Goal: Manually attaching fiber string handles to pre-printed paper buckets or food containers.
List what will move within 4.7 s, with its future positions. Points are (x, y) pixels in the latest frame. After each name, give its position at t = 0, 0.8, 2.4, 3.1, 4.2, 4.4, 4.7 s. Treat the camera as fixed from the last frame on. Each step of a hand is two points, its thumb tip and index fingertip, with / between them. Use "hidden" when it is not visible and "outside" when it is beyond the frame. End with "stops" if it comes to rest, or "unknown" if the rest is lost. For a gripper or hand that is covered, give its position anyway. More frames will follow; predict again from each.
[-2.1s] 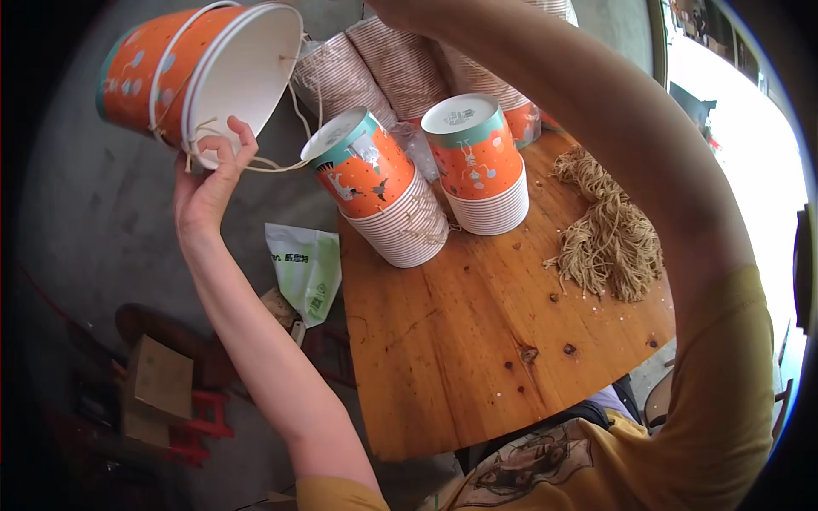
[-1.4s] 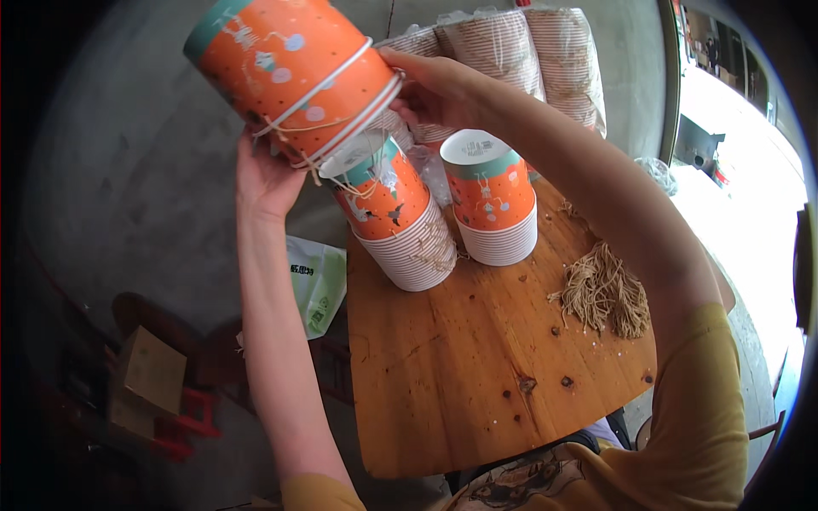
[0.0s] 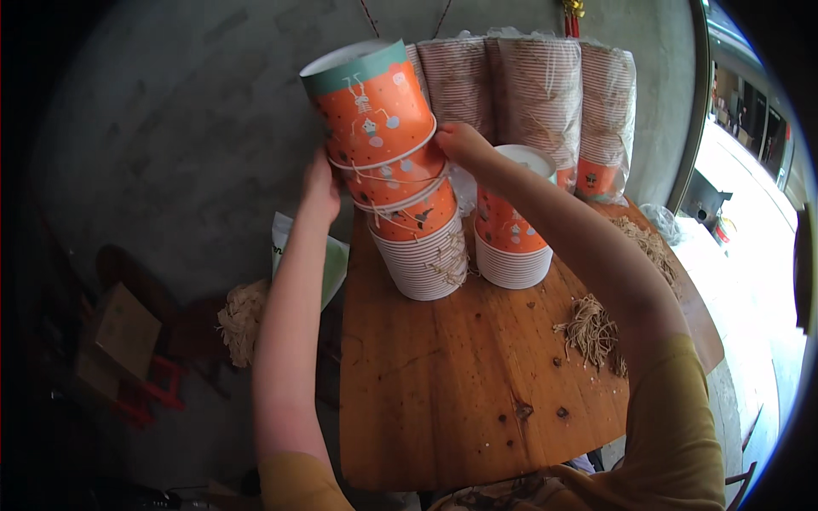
nested orange paper buckets with string handles: (374, 125) (391, 174) (399, 166) stops
orange printed paper bucket: (516, 204) (516, 204) (512, 247) (495, 338) stops
left hand: (322, 139)/(339, 139) (346, 197)/(365, 196) (446, 252)/(442, 223) (512, 358)/(501, 343) (527, 376)/(521, 362) stops
right hand: (433, 140)/(425, 146) (443, 182)/(441, 162) (617, 294)/(619, 240) (656, 351)/(657, 348) (665, 301)/(666, 299) (671, 321)/(673, 317) (663, 344)/(666, 338)

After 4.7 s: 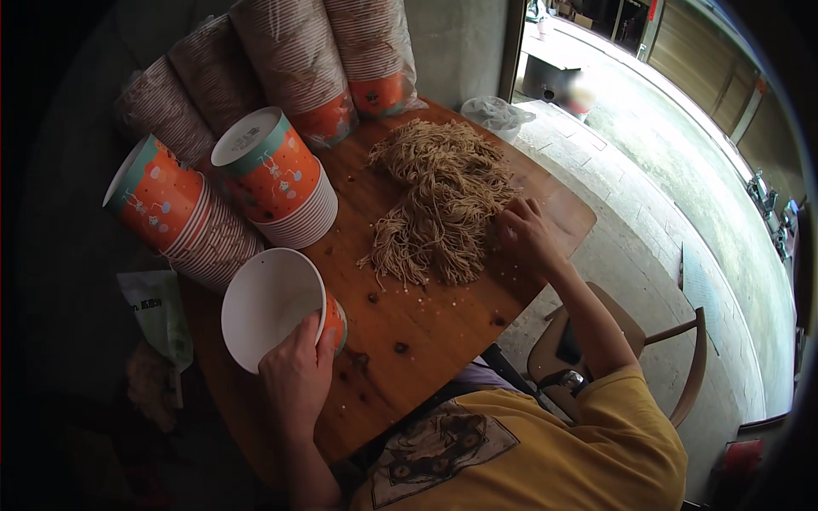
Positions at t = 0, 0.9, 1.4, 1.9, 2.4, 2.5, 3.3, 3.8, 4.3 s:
orange printed paper bucket: (281, 310) (275, 311) (289, 318) (296, 291) (291, 289) (294, 287) (310, 285) (310, 286) (318, 282)
tan fiber string: hidden hidden (449, 337) (418, 313) (323, 320) (321, 320) (322, 327) (332, 327) (329, 314)
left hand: (325, 333)/(315, 321) (320, 332)/(312, 318) (235, 322)/(248, 305) (264, 313)/(275, 288) (302, 326)/(286, 294) (308, 327)/(299, 296) (317, 330)/(310, 327) (328, 338)/(321, 331) (315, 338)/(301, 297)
right hand: (503, 232)/(503, 225) (502, 320)/(500, 315) (498, 485)/(494, 486) (328, 319)/(329, 313) (329, 322)/(338, 319) (330, 325)/(337, 322) (331, 328)/(338, 323) (337, 329)/(343, 325) (333, 319)/(342, 307)

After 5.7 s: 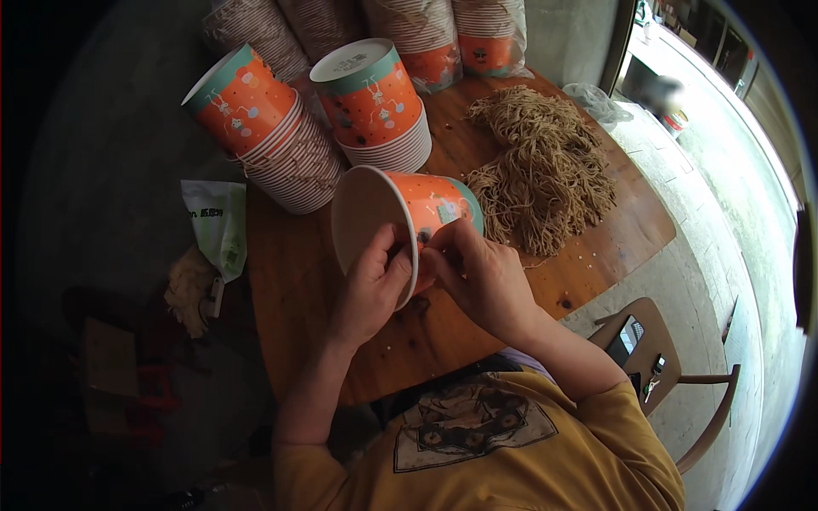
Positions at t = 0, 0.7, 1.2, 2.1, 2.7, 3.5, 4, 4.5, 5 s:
orange printed paper bucket: (403, 226) (434, 215) (421, 245) stops
tan fiber string: (422, 253) (460, 236) (448, 236) (449, 217) (463, 226) (489, 231) (487, 232) (479, 227) (483, 224)
left hand: (412, 244)/(425, 233) (427, 222)/(439, 226) (422, 218)/(428, 219) (433, 223)/(437, 230) (469, 244)/(476, 255) (471, 238)/(480, 240) (469, 243)/(477, 242) (463, 228)/(465, 227) (458, 223)/(455, 216)
right hand: (429, 259)/(446, 244) (471, 252)/(491, 235) (459, 257)/(457, 235) (483, 268)/(467, 252) (457, 195)/(449, 187) (482, 281)/(492, 270) (495, 290)/(501, 283) (483, 259)/(484, 252) (488, 252)/(492, 240)

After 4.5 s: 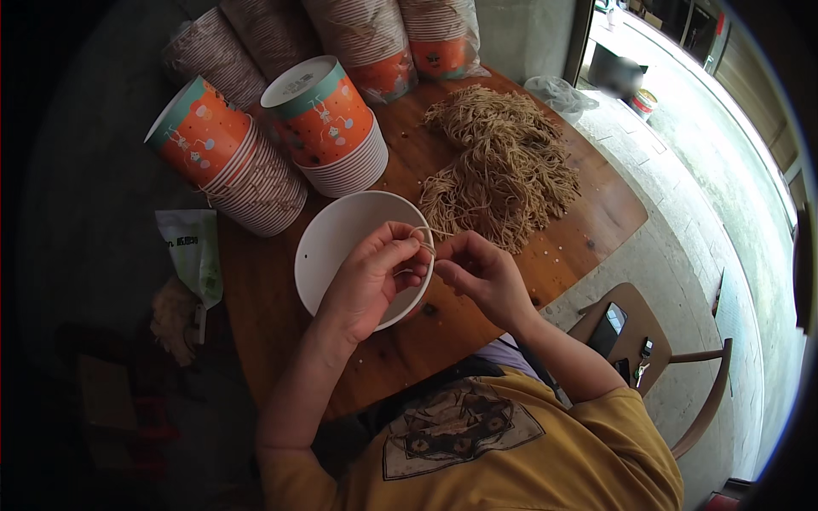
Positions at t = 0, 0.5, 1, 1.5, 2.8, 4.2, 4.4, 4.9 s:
tan fiber string: (431, 235) (434, 231) (432, 234) (424, 242) (447, 228) (441, 260) stops
left hand: (413, 238)/(415, 237) (407, 234)/(405, 227) (412, 243)/(409, 231) (428, 243)/(432, 238) (437, 238)/(443, 238) (439, 266)/(431, 244) (437, 266)/(432, 243) (420, 256)/(427, 235)
right hand: (439, 266)/(440, 259) (442, 259)/(446, 247) (449, 236)/(452, 236) (435, 235)/(425, 232) (457, 261)/(465, 255) (454, 263)/(454, 251) (452, 262)/(452, 253) (455, 262)/(463, 254)

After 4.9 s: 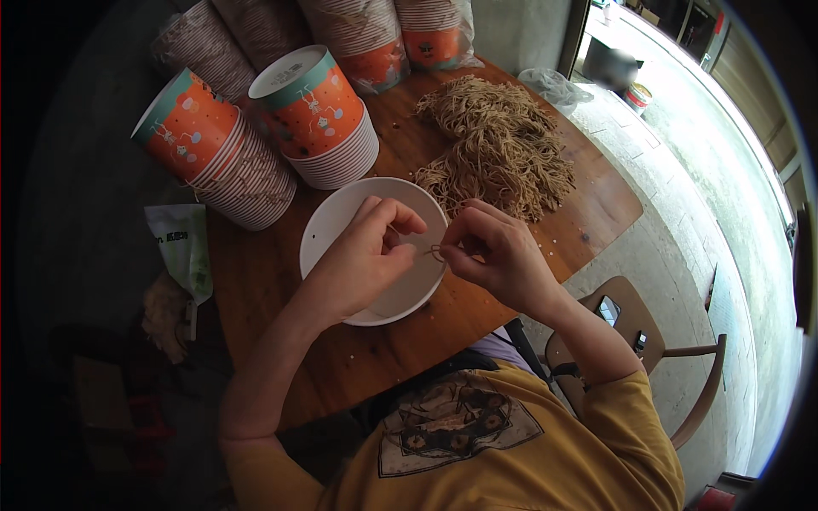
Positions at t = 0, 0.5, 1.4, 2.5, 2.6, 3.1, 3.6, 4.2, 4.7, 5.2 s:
tan fiber string: (432, 250) (440, 250) (452, 251) (450, 256) (450, 256) (456, 255) (460, 258) (456, 256) stops
left hand: (412, 250)/(419, 228) (434, 255)/(427, 246) (444, 253)/(432, 209) (448, 251)/(433, 216) (447, 251)/(432, 217) (444, 252)/(430, 221) (449, 254)/(437, 221) (449, 249)/(438, 223) (450, 254)/(442, 222) (441, 259)/(441, 236)
right hand: (448, 256)/(456, 248) (450, 258)/(459, 248) (462, 254)/(468, 243) (469, 261)/(469, 249) (466, 261)/(468, 249) (469, 256)/(464, 256) (467, 238)/(463, 245) (466, 249)/(468, 247) (462, 247)/(460, 250) (468, 244)/(462, 255)

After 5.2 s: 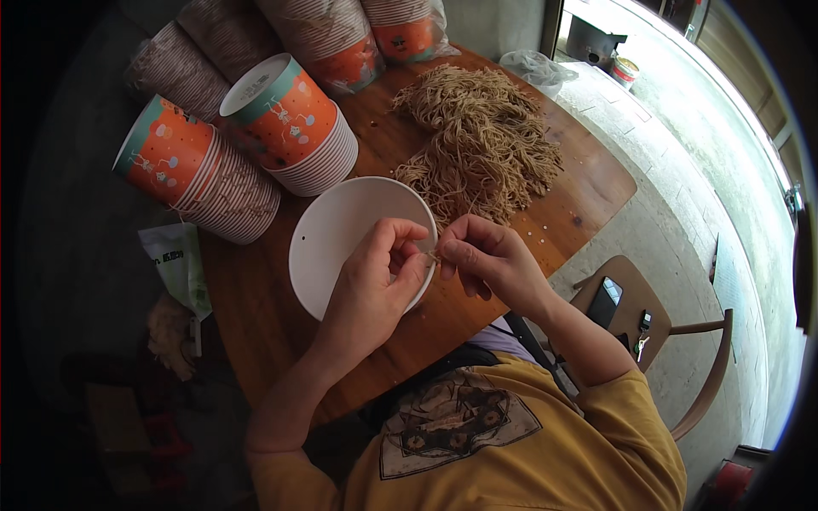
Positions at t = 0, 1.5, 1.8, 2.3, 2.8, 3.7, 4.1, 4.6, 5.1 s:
orange printed paper bucket: (363, 250) (363, 250) (363, 250) (346, 233) (340, 228) (316, 247) (314, 249) stops
tan fiber string: (435, 258) (438, 255) (434, 255) (403, 271) (381, 290) (332, 211) (338, 241) (318, 239) (312, 242)
left hand: (422, 260)/(421, 235) (421, 251)/(416, 249) (419, 254)/(405, 246) (380, 300)/(365, 288) (391, 284)/(389, 261) (255, 252)/(258, 256) (273, 268)/(268, 254) (334, 279)/(334, 242) (333, 286)/(338, 244)
right hand: (448, 241)/(444, 252) (450, 262)/(457, 254) (456, 274)/(460, 258) (436, 262)/(427, 246) (411, 276)/(401, 271) (571, 111)/(534, 123) (419, 253)/(415, 263) (382, 263)/(380, 264) (368, 258)/(371, 264)

